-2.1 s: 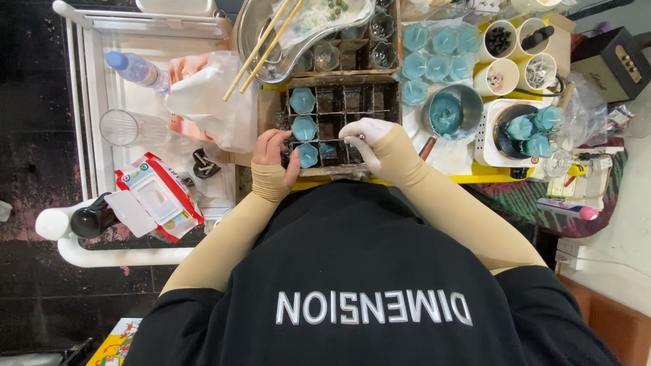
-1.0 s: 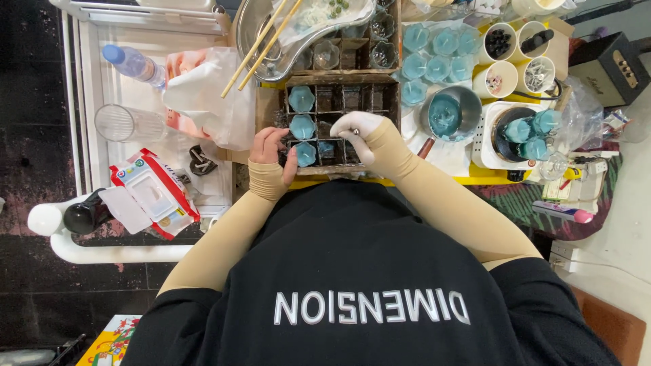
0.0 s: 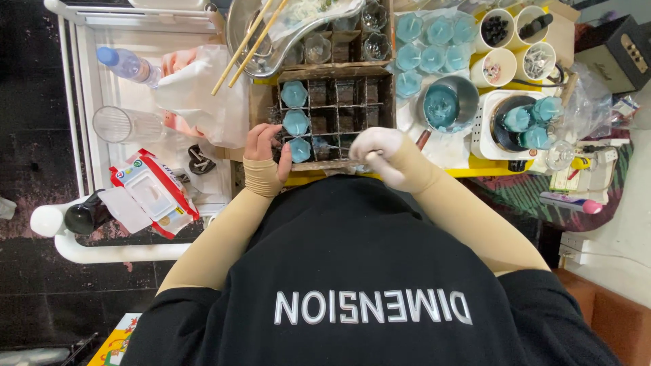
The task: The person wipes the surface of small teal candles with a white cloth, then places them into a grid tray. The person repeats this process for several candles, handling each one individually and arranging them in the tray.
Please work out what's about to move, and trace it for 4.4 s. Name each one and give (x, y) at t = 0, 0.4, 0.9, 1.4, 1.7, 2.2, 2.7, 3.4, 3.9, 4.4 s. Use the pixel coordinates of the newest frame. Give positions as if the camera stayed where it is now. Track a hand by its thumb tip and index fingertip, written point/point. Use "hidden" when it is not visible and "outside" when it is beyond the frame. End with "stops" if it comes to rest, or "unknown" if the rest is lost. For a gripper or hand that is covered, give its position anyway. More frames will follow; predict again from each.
long thin metal spoon: (370, 157) (349, 149) (354, 154) (350, 165) (356, 157) (348, 146) (356, 161) (362, 166) (363, 160) (357, 163)
right hand: (371, 153)/(366, 155) (344, 152)/(340, 148) (350, 155)/(347, 150) (343, 167)/(344, 161) (349, 159)/(349, 155) (348, 149)/(344, 146) (348, 161)/(347, 158) (353, 165)/(353, 163) (355, 160)/(353, 157) (349, 163)/(349, 159)

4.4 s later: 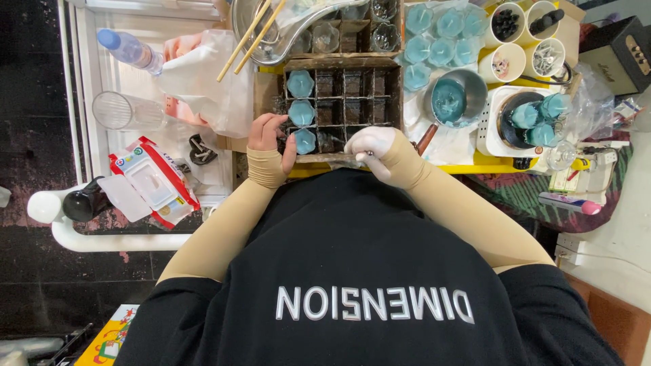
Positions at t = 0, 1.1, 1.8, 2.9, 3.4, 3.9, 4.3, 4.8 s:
long thin metal spoon: (363, 157) (360, 160) (460, 181) (484, 172) (495, 146) (450, 161) (361, 149) (336, 157)
right hand: (355, 156)/(354, 152) (351, 159)/(353, 156) (460, 192)/(459, 188) (485, 216)/(481, 203) (545, 186)/(530, 176) (510, 183)/(495, 184) (365, 161)/(365, 161) (340, 168)/(336, 162)

